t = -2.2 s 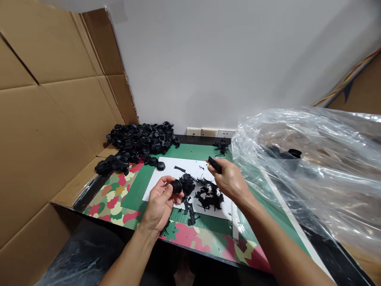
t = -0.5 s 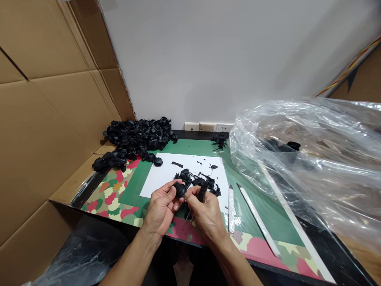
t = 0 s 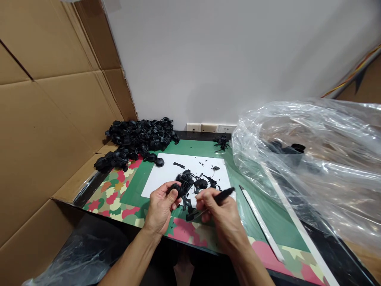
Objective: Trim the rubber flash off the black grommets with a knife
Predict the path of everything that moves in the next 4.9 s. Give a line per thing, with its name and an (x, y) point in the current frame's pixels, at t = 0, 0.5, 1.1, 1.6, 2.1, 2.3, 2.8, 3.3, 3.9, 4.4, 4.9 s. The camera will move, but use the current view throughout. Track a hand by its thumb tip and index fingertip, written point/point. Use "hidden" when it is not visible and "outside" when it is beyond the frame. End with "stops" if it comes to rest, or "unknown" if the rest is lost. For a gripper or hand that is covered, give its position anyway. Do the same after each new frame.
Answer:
black-handled trimming knife: (218, 198) (220, 202) (222, 211) (224, 209) (238, 199) (243, 197) (240, 194) (217, 196) (201, 192) stops
left hand: (180, 187)/(179, 185) (184, 191)/(182, 188) (186, 194)/(184, 189) (187, 194)/(185, 189) (185, 195)/(181, 190) (184, 194)/(179, 189) (182, 192)/(179, 184) (180, 189)/(180, 182) (178, 188)/(182, 182) (180, 192)/(181, 181) (181, 190)/(175, 181)
right hand: (200, 189)/(197, 198) (201, 199)/(195, 190) (202, 206)/(197, 199) (202, 204)/(197, 200) (219, 189)/(217, 186) (221, 187)/(217, 187) (225, 188)/(215, 194) (200, 192)/(198, 200) (183, 191)/(183, 198) (184, 190)/(185, 199) (183, 193)/(184, 200)

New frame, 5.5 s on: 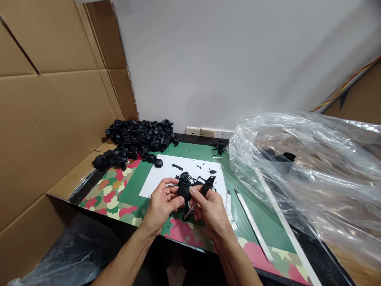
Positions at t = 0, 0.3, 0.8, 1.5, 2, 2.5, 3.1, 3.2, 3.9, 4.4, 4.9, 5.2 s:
black-handled trimming knife: (203, 191) (201, 191) (196, 191) (197, 193) (197, 192) (195, 188) (221, 202) (218, 202) (236, 200) (218, 198) (215, 212) (236, 202)
black ribbed rubber grommet: (184, 193) (181, 192) (181, 200) (180, 196) (179, 192) (172, 186) (172, 190) (172, 190) (173, 193) (173, 194) (175, 195) (175, 199)
left hand: (186, 196)/(179, 186) (181, 188)/(180, 188) (185, 197)/(183, 196) (183, 192)/(181, 192) (183, 194)/(179, 197) (178, 186)/(177, 188) (179, 190)/(176, 192) (179, 190)/(176, 193) (179, 193)/(177, 196) (180, 195)/(177, 198) (183, 196)/(177, 204) (182, 199)/(179, 204)
right hand: (190, 185)/(190, 194) (185, 190)/(185, 198) (186, 194)/(187, 204) (182, 192)/(183, 202) (183, 195)/(183, 201) (178, 189)/(179, 199) (205, 197)/(198, 192) (201, 198)/(197, 193) (211, 188)/(210, 186) (203, 196)/(198, 193) (192, 210)/(188, 205) (212, 192)/(210, 188)

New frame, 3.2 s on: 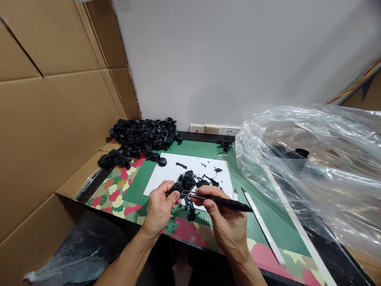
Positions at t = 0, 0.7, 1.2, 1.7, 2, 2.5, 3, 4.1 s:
black-handled trimming knife: (224, 202) (243, 200) (223, 197) (220, 213) (243, 202) (224, 203) (214, 225) (224, 206)
black ribbed rubber grommet: (176, 189) (177, 192) (177, 193) (178, 194) (179, 198) (178, 195) (181, 196) (182, 197)
left hand: (183, 189)/(180, 192) (183, 192)/(181, 195) (183, 195)/(181, 197) (187, 196)/(181, 204) (186, 198)/(183, 203) (184, 197)/(182, 201) (188, 200)/(183, 206) (190, 203)/(179, 206)
right hand: (206, 198)/(201, 193) (216, 188)/(215, 185) (207, 196)/(202, 193) (196, 209)/(192, 205) (217, 191)/(215, 187) (205, 201)/(200, 197) (200, 203)/(194, 201) (204, 204)/(200, 202)

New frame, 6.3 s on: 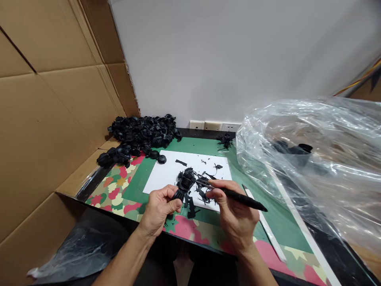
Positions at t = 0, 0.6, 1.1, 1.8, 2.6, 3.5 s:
black-handled trimming knife: (237, 196) (199, 191) (199, 191) (201, 186) (207, 186) (202, 187)
black ribbed rubber grommet: (178, 195) (178, 192) (180, 191) (183, 186) (168, 181) (181, 190)
left hand: (185, 200)/(175, 206) (182, 195)/(180, 197) (187, 197)/(177, 200) (180, 186)/(179, 191) (167, 178)/(166, 182) (183, 197)/(176, 179)
right hand: (217, 188)/(214, 185) (186, 192)/(186, 195) (184, 192)/(185, 197) (190, 186)/(190, 192) (193, 183)/(194, 194) (188, 187)/(190, 189)

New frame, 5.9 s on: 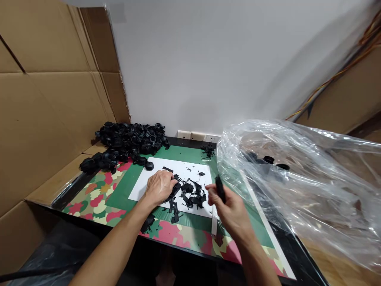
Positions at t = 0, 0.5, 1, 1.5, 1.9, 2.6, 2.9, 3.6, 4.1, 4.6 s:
black-handled trimming knife: (220, 189) (197, 185) (183, 185) (194, 163) (188, 178) (175, 180) (197, 163) (195, 182) (181, 187) (178, 190)
black ribbed rubber grommet: (176, 182) (172, 177) (172, 188) (176, 192) (163, 182) (166, 183) (162, 183) (167, 186) (164, 180) (165, 186)
left hand: (174, 180)/(175, 181) (169, 177)/(169, 179) (175, 191)/(176, 191) (174, 189)/(175, 191) (166, 180)/(164, 184) (171, 185)/(171, 191) (165, 185)/(165, 189) (172, 188)/(168, 189) (163, 180)/(162, 180) (172, 187)/(167, 183)
right hand: (209, 186)/(208, 189) (185, 185)/(185, 183) (182, 188)/(180, 193) (191, 169)/(189, 172) (175, 180)/(175, 176) (174, 181)/(172, 182) (192, 165)/(190, 169) (183, 182)/(182, 184) (172, 184)/(171, 185) (176, 187)/(171, 188)

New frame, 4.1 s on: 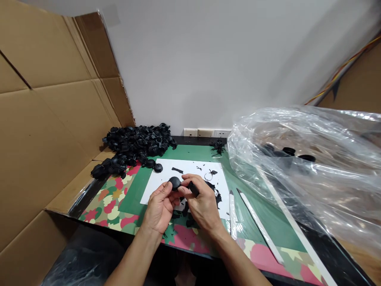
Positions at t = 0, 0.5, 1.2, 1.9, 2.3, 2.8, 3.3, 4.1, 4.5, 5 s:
black-handled trimming knife: (193, 189) (191, 192) (193, 166) (214, 186) (234, 204) (221, 204) (221, 206) (220, 210) (225, 209) (219, 212)
black ribbed rubber grommet: (174, 183) (176, 189) (178, 191) (170, 191) (171, 193) (174, 195) (177, 195) (176, 195) stops
ragged black rubber clump with flash: hidden hidden (188, 178) (196, 181) stops
left hand: (174, 182)/(172, 182) (184, 190)/(178, 185) (180, 193)/(177, 188) (166, 187)/(171, 185) (167, 189)/(171, 186) (171, 192)/(176, 189) (177, 193)/(180, 189) (176, 191)/(178, 193) stops
right hand: (183, 186)/(182, 187) (188, 189)/(182, 190) (199, 172)/(195, 170) (199, 177)/(193, 183) (216, 196)/(200, 205) (194, 198)/(189, 196) (193, 201)/(189, 199) (192, 202)/(189, 201) (196, 202)/(194, 201) (190, 203)/(187, 203)

